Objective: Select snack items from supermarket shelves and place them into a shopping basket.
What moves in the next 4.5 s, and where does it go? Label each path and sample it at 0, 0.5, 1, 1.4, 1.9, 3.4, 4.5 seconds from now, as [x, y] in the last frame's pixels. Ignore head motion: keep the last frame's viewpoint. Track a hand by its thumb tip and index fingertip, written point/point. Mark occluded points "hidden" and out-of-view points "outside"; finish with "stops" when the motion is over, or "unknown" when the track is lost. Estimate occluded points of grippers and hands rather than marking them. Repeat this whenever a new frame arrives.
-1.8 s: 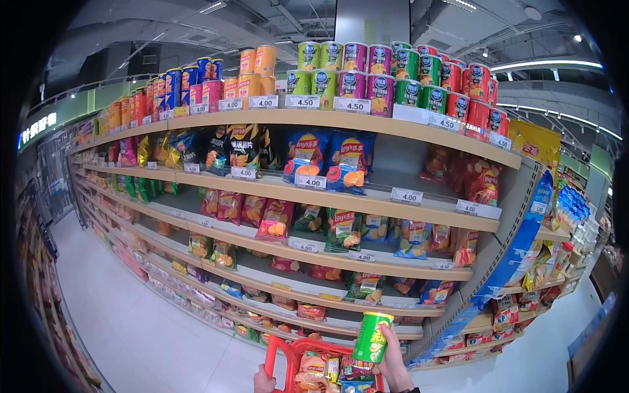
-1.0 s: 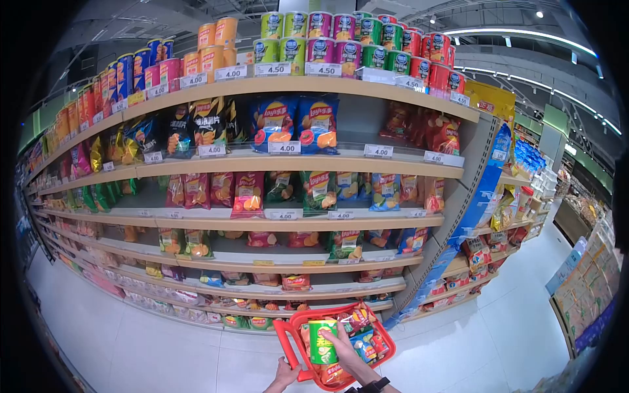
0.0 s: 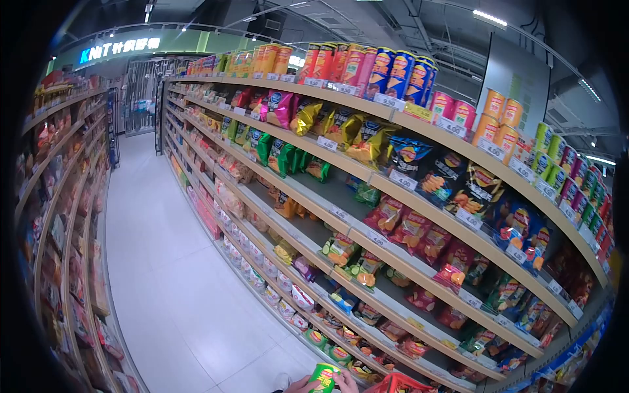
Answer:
green Lay's chip can with yellow lid: [323, 379] [314, 317] [298, 299] [272, 214] [248, 156] [246, 171] [249, 176]
left hand: [317, 383]/[319, 376] [311, 314]/[314, 319] [297, 295]/[299, 301] [267, 212]/[275, 214] [238, 153]/[252, 152] [238, 169]/[250, 169] [239, 172]/[252, 177]
right hand: [338, 378]/[340, 373] [325, 309]/[323, 309] [308, 294]/[309, 295] [265, 225]/[285, 214] [237, 169]/[263, 157] [240, 182]/[257, 173] [298, 265]/[310, 260]

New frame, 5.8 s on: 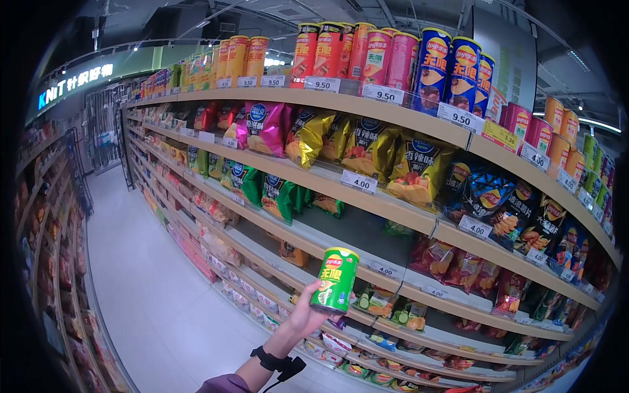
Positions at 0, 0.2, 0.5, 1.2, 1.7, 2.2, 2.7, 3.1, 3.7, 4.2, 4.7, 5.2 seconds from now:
green Lay's chip can with yellow lid: [325, 285] [331, 286] [343, 289] [371, 291] [352, 291] [357, 293] [358, 298] [361, 300] [367, 301] [398, 313] [373, 355] [447, 362]

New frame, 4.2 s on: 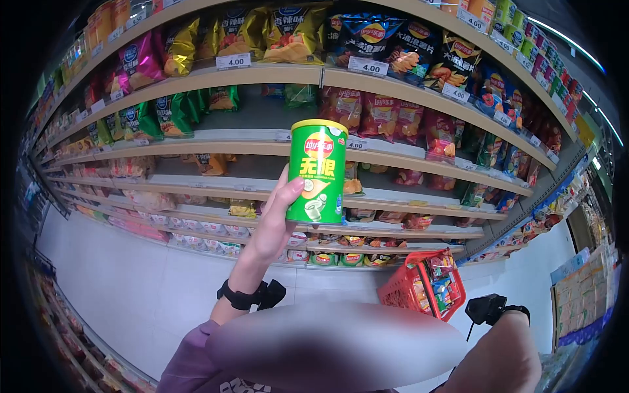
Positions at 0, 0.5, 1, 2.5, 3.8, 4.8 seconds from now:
green Lay's chip can with yellow lid: [316, 172] [308, 223] [393, 213] [482, 63] [478, 11] [484, 17]
left hand: [299, 178]/[312, 161] [292, 246]/[315, 231] [428, 227]/[423, 205] [513, 85]/[504, 61] [506, 50]/[508, 43] unknown

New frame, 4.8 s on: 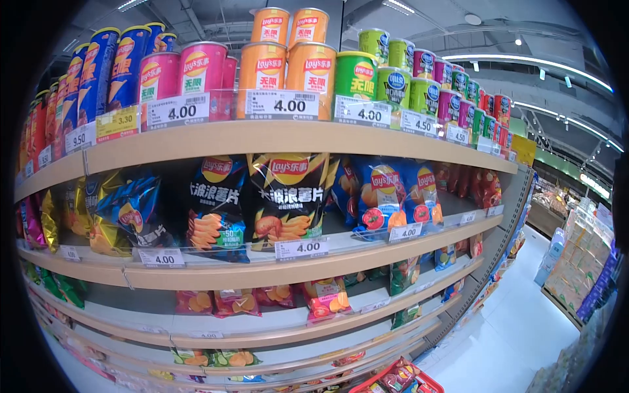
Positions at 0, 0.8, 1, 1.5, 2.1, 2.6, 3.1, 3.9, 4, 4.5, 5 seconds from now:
green Copico chip can with blue logo: outside outside outside outside outside outside [428, 380] [457, 377] [457, 377] [458, 375] [453, 378]
red shopping basket filled with snacks: [398, 380] outside outside outside [407, 392] outside [512, 392] stops

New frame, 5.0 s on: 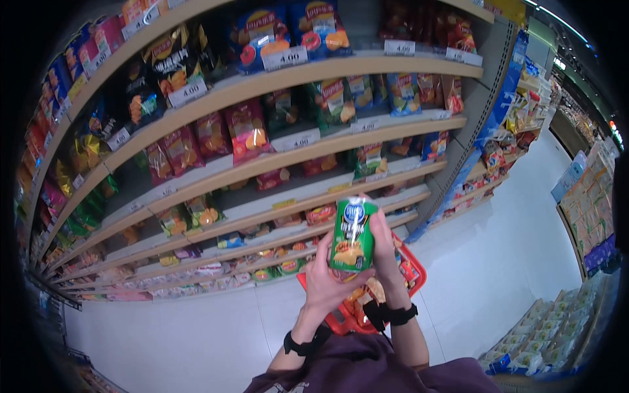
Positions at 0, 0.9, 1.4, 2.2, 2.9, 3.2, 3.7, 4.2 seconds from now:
green Copico chip can with blue logo: [353, 235] [328, 270] [335, 251] [344, 244] [304, 260] [311, 258] [332, 260] [294, 282]
red shopping basket filled with snacks: [371, 285] [371, 285] [371, 285] [371, 285] [372, 276] [380, 271] [391, 274] [369, 289]
left hand: [372, 270]/[336, 230] [337, 289]/[324, 275] [346, 280]/[316, 252] [351, 270]/[330, 239] [308, 268]/[307, 260] [307, 268]/[310, 265] [321, 272]/[327, 272] [296, 289]/[295, 277]
right hand: [371, 214]/[361, 197] [324, 262]/[336, 241] [345, 246]/[344, 228] [347, 245]/[355, 218] [301, 306]/[303, 291] [303, 309]/[308, 296] [315, 312]/[322, 307] [310, 324]/[319, 326]

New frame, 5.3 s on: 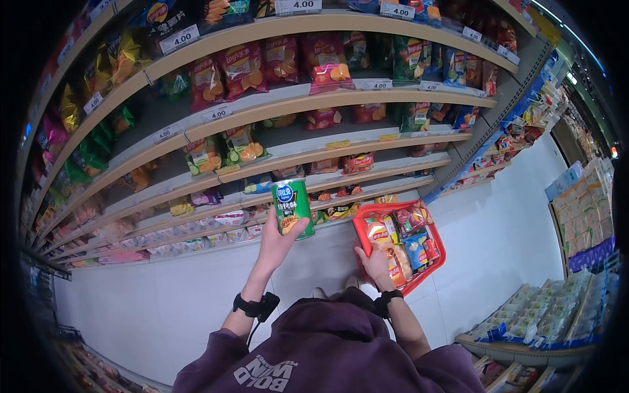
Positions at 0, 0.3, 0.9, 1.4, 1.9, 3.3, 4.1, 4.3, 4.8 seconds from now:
green Copico chip can with blue logo: [292, 208] [323, 204] [401, 175] [441, 176] [449, 179] [477, 158] [482, 160] [482, 163] [480, 166]
red shopping basket filled with snacks: [401, 246] [416, 236] [449, 222] [462, 216] [471, 213] [511, 191] stops
left hand: [306, 220]/[291, 205] [335, 215]/[322, 199] [414, 185]/[396, 177] [452, 182]/[431, 176] [454, 184]/[443, 180] [483, 173]/[463, 142] [478, 179]/[476, 148] [486, 187]/[484, 154] [493, 193]/[484, 155]
right hand: [357, 249]/[372, 248] [386, 239]/[400, 238] [413, 224]/[419, 209] [424, 221]/[429, 205] [436, 217]/[439, 201] [486, 168]/[482, 150] [485, 172]/[485, 152] [487, 167]/[482, 155] [487, 165]/[475, 164]

